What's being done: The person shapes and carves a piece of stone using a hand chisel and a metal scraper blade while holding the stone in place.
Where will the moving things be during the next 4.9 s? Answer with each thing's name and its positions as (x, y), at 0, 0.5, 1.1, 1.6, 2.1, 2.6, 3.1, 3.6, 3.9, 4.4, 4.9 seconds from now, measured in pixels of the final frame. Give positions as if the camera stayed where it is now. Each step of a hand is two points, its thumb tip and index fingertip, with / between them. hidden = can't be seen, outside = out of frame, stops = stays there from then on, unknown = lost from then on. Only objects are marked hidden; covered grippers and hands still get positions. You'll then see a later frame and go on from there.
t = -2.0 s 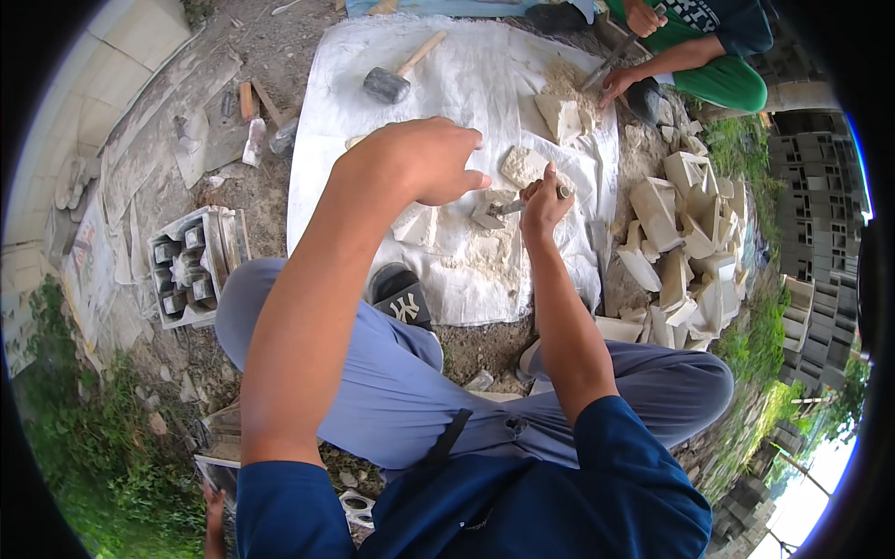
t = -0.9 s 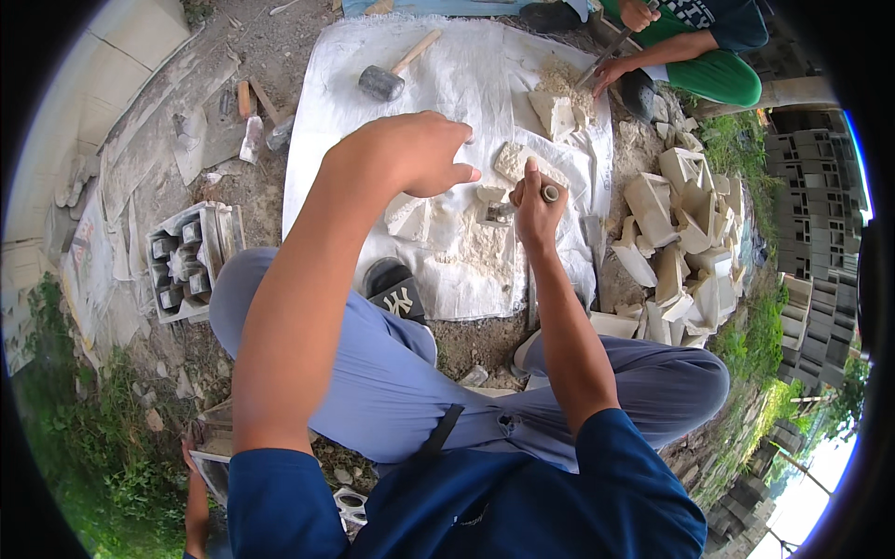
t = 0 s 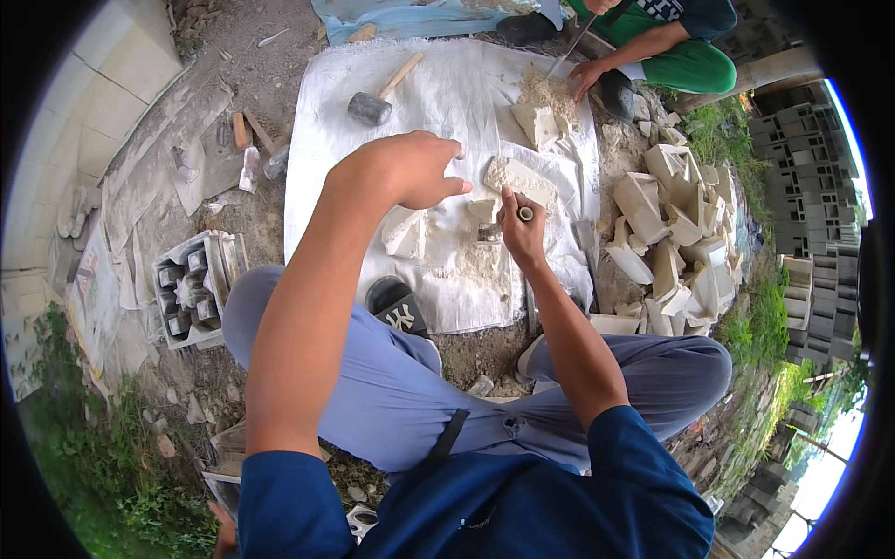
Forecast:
left hand: (466, 181)/(447, 150) (459, 184)/(442, 153) (458, 186)/(440, 154) (457, 184)/(441, 154) (450, 189)/(433, 159) (457, 190)/(439, 159) (459, 192)/(441, 161) (458, 189)/(440, 159) (468, 183)/(449, 153) (465, 180)/(447, 149) (470, 186)/(455, 155)
right hand: (506, 188)/(503, 218) (510, 187)/(506, 218) (519, 178)/(516, 211) (514, 183)/(511, 217) (511, 182)/(509, 215) (502, 181)/(508, 211) (502, 187)/(508, 217) (504, 187)/(502, 221) (482, 192)/(487, 217) (509, 188)/(502, 216) (497, 191)/(496, 218)

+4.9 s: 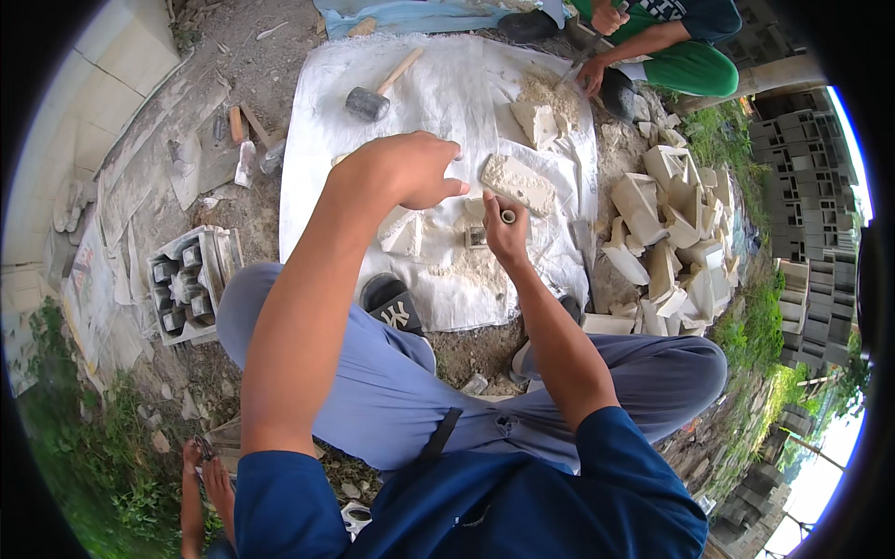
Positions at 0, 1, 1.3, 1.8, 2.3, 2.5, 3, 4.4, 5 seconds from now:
metal-handled hammer: (482, 235) (482, 240) (487, 248) (503, 253) (491, 288) (481, 289) (483, 256) stops
left hand: (461, 186)/(447, 155) (454, 190)/(438, 159) (446, 187)/(428, 157) (427, 216)/(410, 190) (443, 225)/(425, 198) (440, 229)/(422, 199) (426, 216)/(414, 193) (433, 211)/(416, 187) (447, 207)/(430, 185)
right hand: (490, 191)/(489, 218) (491, 194)/(492, 226) (494, 214)/(499, 245) (526, 240)/(515, 255) (494, 309)/(496, 319) (488, 294)/(478, 311) (487, 266)/(490, 279) (486, 262)/(485, 292) (492, 263)/(494, 295)

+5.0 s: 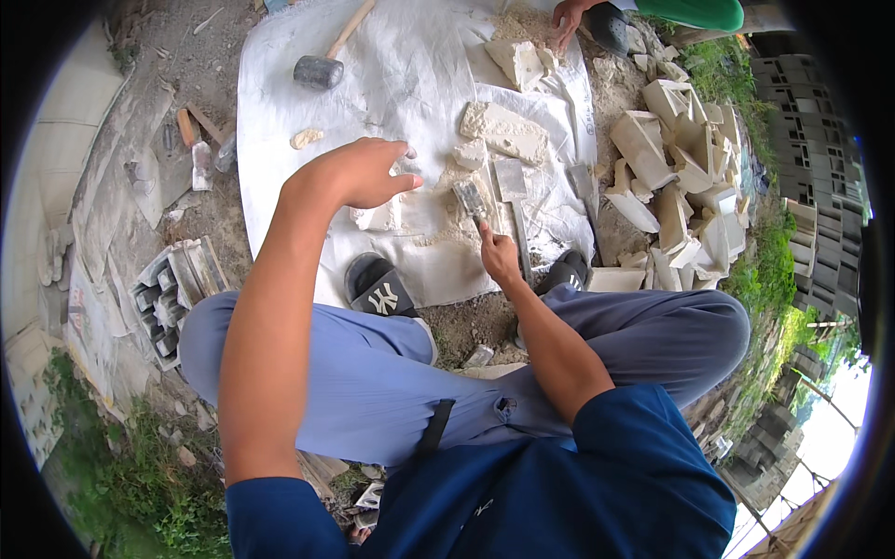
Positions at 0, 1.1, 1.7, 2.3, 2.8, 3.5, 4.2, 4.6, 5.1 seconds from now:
metal-handled hammer: (477, 217) (465, 206) (453, 197) (510, 204) (546, 184) (541, 190) stops
left hand: (416, 179)/(395, 153) (405, 177)/(390, 149) (401, 175)/(383, 147) (412, 188)/(393, 175) (460, 230)/(453, 205) (432, 227)/(425, 208) (480, 132)/(476, 96) (478, 143)/(463, 106) (486, 132)/(464, 116)
right hand: (483, 223)/(490, 256) (469, 213)/(472, 246) (459, 200)/(471, 236) (496, 217)/(500, 242) (536, 207)/(544, 200) (506, 245)/(518, 239) (496, 258)/(510, 253) stops

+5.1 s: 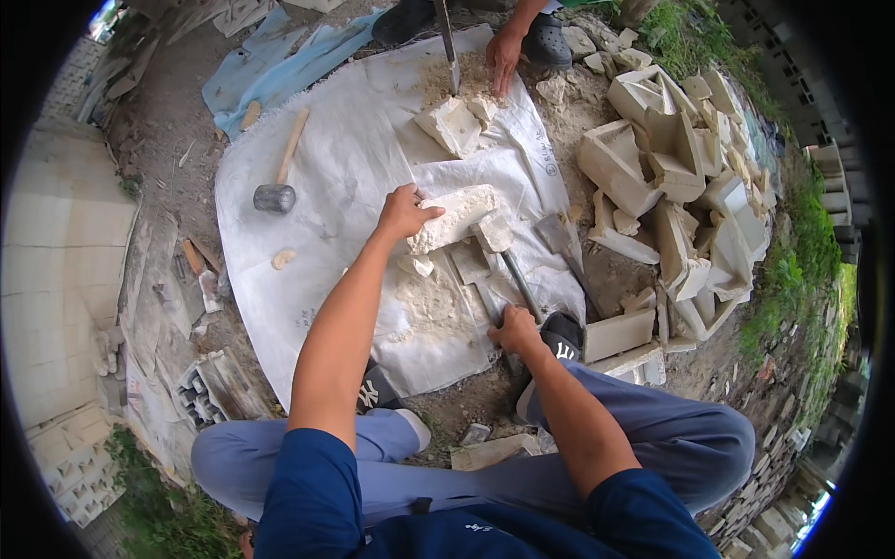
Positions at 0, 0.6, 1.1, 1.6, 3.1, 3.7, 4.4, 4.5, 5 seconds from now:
wide flat metal chisel: (484, 292) (486, 301) (450, 281) (450, 281) (471, 316) (416, 315) (370, 385) (388, 366) (402, 359)
rough rectangular stone slab: (452, 218) (388, 273) (375, 309) (381, 326) (419, 297) (399, 328) (402, 313) stops
small stone chunk: (421, 264) (421, 264) (421, 264) (415, 269) (410, 232) stops
left hand: (444, 213)/(422, 200) (367, 268)/(353, 259) (349, 309)/(342, 303) (356, 323)/(352, 316) (406, 292)/(394, 272) (396, 301)/(386, 279) (410, 314)/(401, 295) (410, 312)/(404, 293) (402, 315)/(396, 295)
right hand: (490, 330)/(507, 318) (491, 322)/(505, 310) (446, 297)/(446, 268) (409, 281)/(411, 238) (495, 306)/(484, 275) (442, 258)/(467, 258) (418, 277)/(441, 318) (424, 265)/(445, 305) (423, 268)/(446, 302)

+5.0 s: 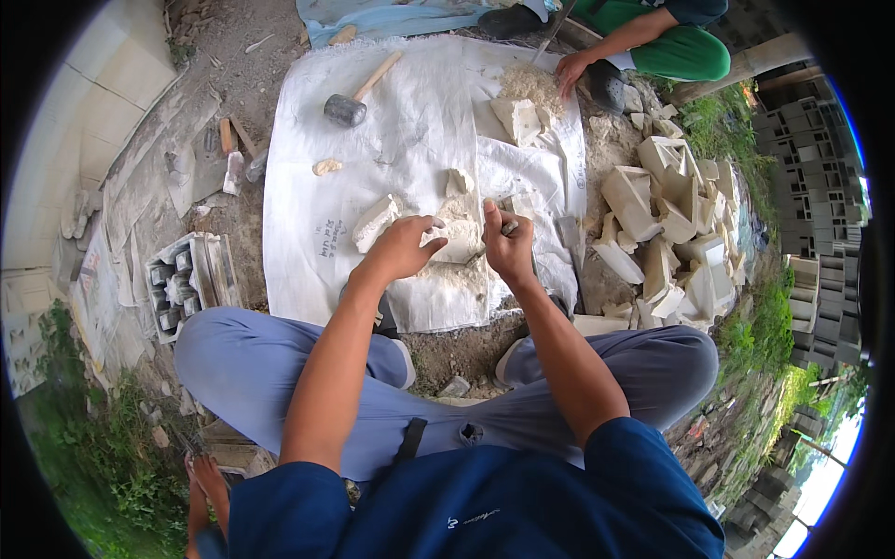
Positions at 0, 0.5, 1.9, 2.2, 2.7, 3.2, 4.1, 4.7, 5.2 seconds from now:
wide flat metal chisel: (484, 247) (482, 247) (493, 268) (507, 259) (500, 259) (493, 264) stops
right hand: (490, 200)/(494, 235) (488, 197)/(490, 236) (506, 222)/(503, 256) (518, 212)/(513, 250) (505, 210)/(509, 246) (493, 222)/(501, 255) (499, 227)/(499, 257) (521, 224)/(508, 260) (514, 229)/(498, 263)

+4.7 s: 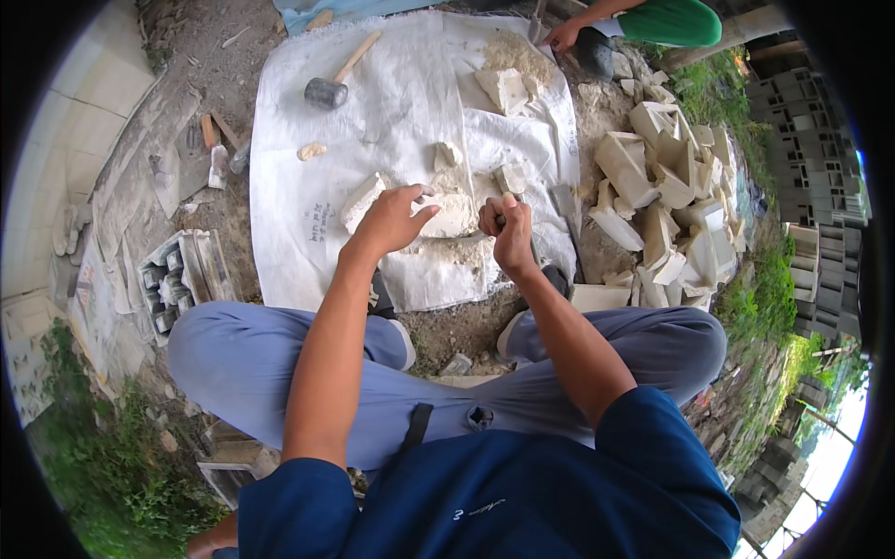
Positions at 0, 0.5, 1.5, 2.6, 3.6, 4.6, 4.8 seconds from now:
wide flat metal chisel: (487, 229) (481, 231) (486, 236) (484, 236) (475, 243) stops
right hand: (514, 193)/(502, 232) (506, 199)/(492, 235) (518, 189)/(503, 227) (521, 187)/(505, 230) (511, 194)/(493, 234) (493, 209)/(490, 244) (507, 191)/(498, 232)

